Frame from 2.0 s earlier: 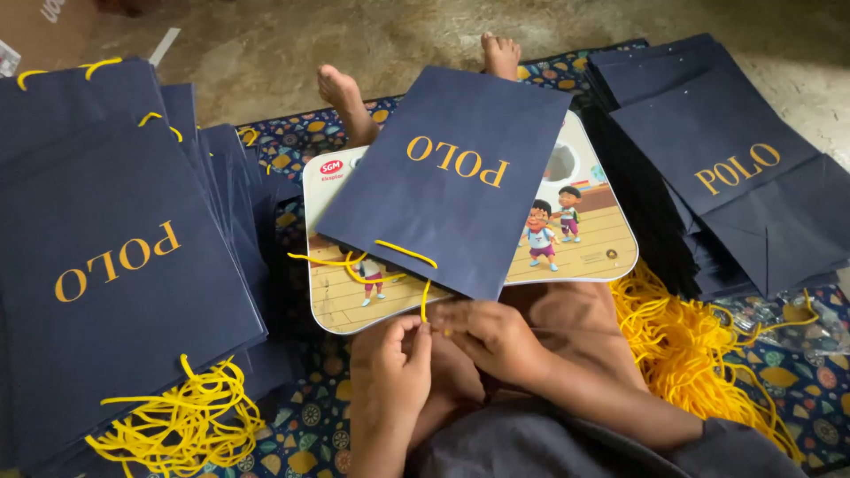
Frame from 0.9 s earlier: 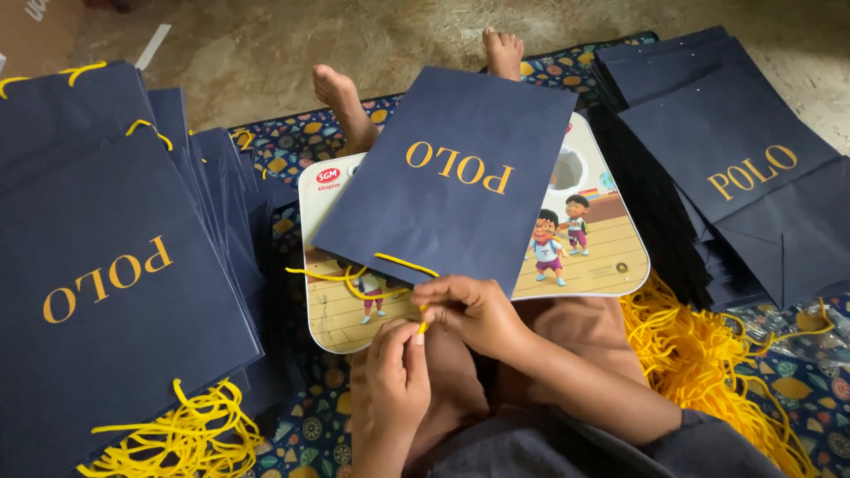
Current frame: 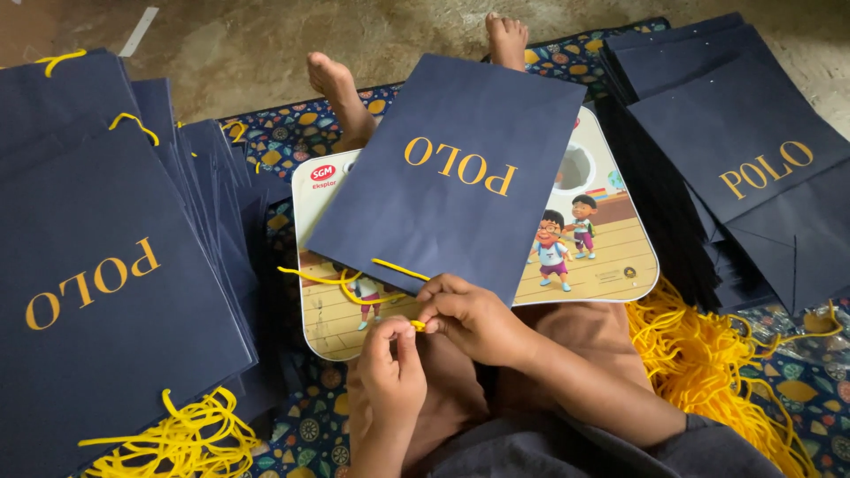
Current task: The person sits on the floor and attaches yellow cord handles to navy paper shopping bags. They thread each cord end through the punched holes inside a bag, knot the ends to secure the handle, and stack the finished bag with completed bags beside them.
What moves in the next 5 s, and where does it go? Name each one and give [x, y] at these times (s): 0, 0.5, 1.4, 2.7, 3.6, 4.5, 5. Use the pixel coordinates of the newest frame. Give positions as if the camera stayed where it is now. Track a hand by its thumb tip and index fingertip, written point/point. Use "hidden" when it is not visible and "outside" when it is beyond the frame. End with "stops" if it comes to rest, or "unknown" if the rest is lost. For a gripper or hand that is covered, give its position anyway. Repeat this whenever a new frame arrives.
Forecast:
yellow handle cord: [417, 323] [417, 323] [407, 323] [399, 339] [408, 343] [406, 340] [406, 336]
left hand: [411, 330]/[408, 326] [412, 330]/[411, 328] [393, 337]/[390, 327] [413, 340]/[396, 325] [408, 349]/[398, 356] [419, 346]/[395, 342] [417, 339]/[397, 346]
right hand: [435, 324]/[422, 325] [432, 325]/[421, 324] [433, 323]/[424, 318] [411, 342]/[413, 333] [412, 331]/[417, 328] stops

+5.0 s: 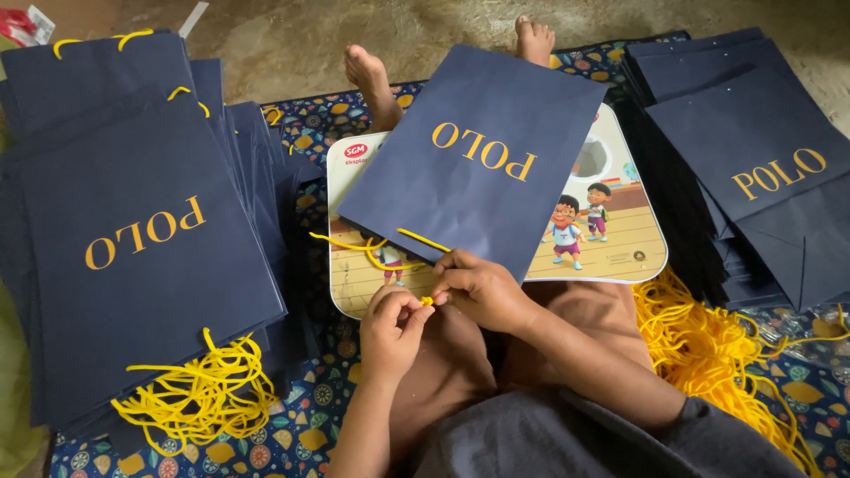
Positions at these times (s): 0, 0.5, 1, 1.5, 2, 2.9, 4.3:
left hand: [436, 304]/[417, 309] [439, 313]/[420, 315] [436, 315]/[421, 315] [436, 315]/[422, 314] [434, 311]/[431, 309] [428, 306]/[428, 293] [430, 305]/[427, 299]

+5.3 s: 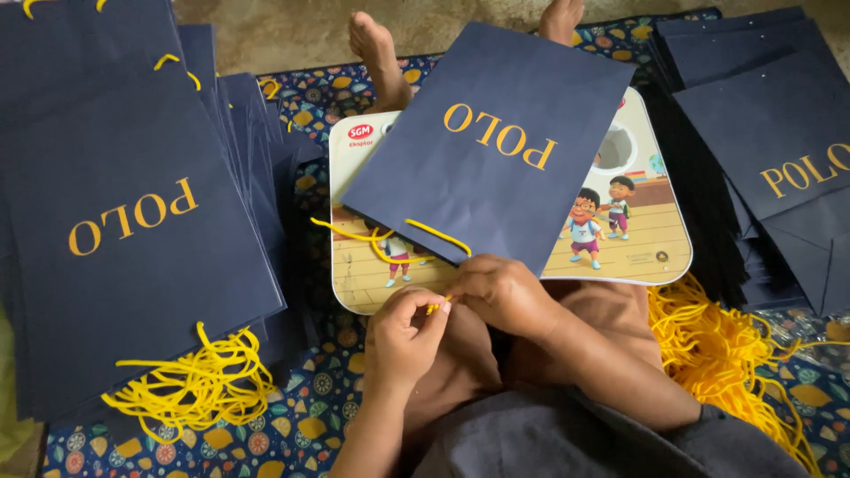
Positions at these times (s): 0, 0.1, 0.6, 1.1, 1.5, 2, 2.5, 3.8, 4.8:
yellow handle cord: [442, 301] [444, 301] [411, 249] [393, 236] [384, 220] [385, 212] [378, 214] [368, 230] [366, 232]
left hand: [448, 306]/[444, 303] [446, 308]/[446, 307] [386, 265]/[375, 229] [374, 240]/[378, 236] [375, 223]/[372, 221] [376, 220]/[373, 213] [372, 218]/[370, 210] [361, 245]/[344, 219] [384, 239]/[364, 221]
right hand: [458, 295]/[455, 293] [459, 297]/[452, 296] [445, 302]/[444, 265] [431, 274]/[431, 252] [413, 229]/[408, 218] [395, 224]/[395, 218] [384, 217]/[383, 213] [386, 228]/[378, 224] [381, 229]/[383, 227]

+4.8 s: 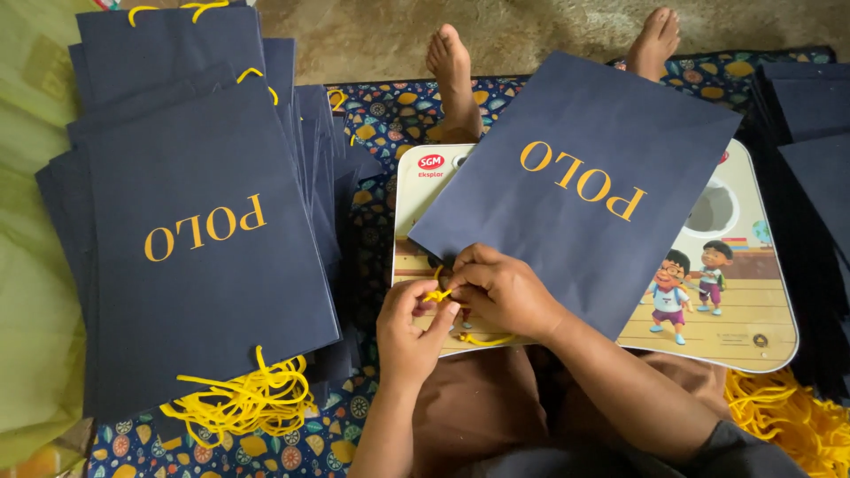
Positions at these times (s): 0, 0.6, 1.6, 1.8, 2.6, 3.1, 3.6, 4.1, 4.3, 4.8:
left hand: [457, 303]/[437, 283] [444, 300]/[440, 301] [430, 313]/[420, 319] [428, 315]/[419, 316] [457, 311]/[444, 307] [442, 322]/[441, 321] [428, 313]/[416, 303] [437, 320]/[425, 323] [430, 316]/[424, 321] [461, 311]/[438, 295]
right hand: [455, 292]/[457, 291] [454, 292]/[457, 290] [461, 281]/[460, 284] [461, 285]/[459, 287] [461, 287]/[458, 288] [457, 285]/[458, 285] [459, 284]/[455, 285] [465, 270]/[459, 277] [463, 272]/[460, 275] [449, 300]/[451, 303]

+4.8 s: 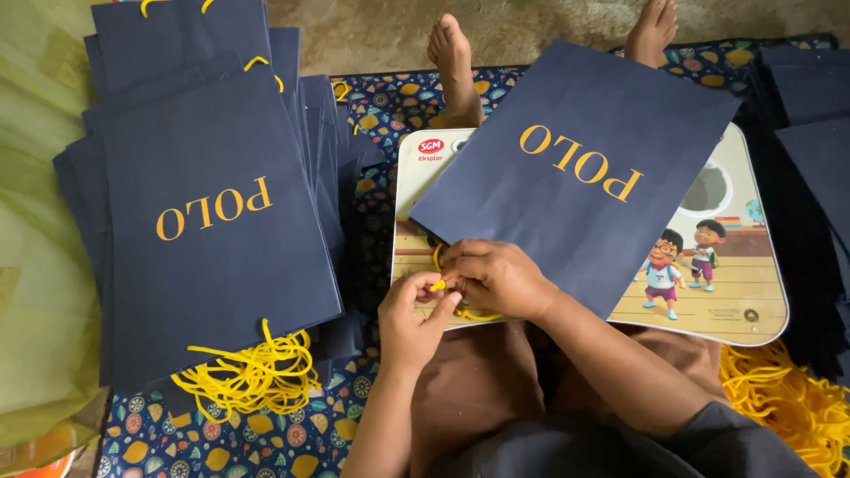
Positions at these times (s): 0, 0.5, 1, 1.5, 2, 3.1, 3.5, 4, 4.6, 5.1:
left hand: [461, 291]/[438, 276] [442, 287]/[435, 293] [449, 295]/[442, 287] [439, 289]/[436, 281] [438, 285]/[434, 281] [438, 282]/[432, 289] [435, 281]/[431, 288] [431, 283]/[423, 278] [440, 289]/[433, 290] [435, 292]/[434, 295]

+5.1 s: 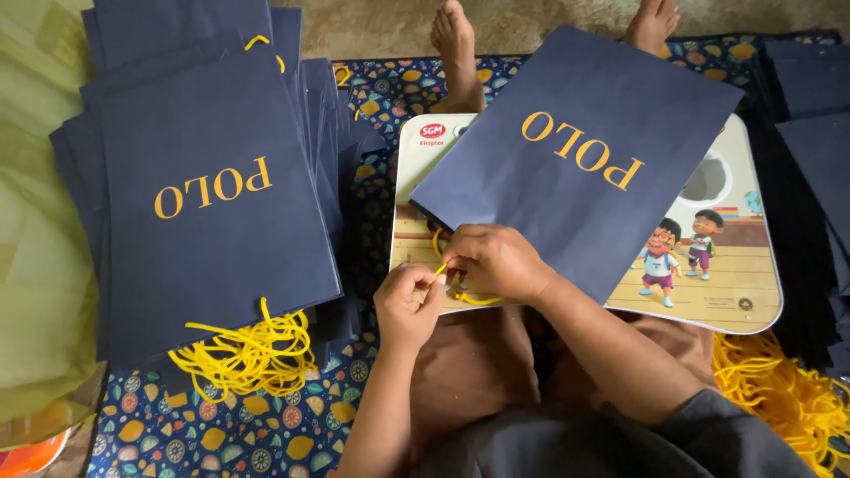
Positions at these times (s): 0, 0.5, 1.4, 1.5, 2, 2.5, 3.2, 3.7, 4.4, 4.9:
yellow handle cord: [440, 271] [437, 273] [442, 277] [441, 276] [437, 280] [438, 280] [440, 272] [451, 279] [449, 266] [457, 266]
left hand: [436, 277]/[434, 280] [442, 280]/[425, 280] [448, 278]/[434, 284] [448, 279]/[434, 282] [450, 276]/[437, 276] [451, 274]/[440, 280] [451, 269]/[443, 260] [448, 286]/[446, 279] [438, 273]/[440, 267] [456, 267]/[456, 264]

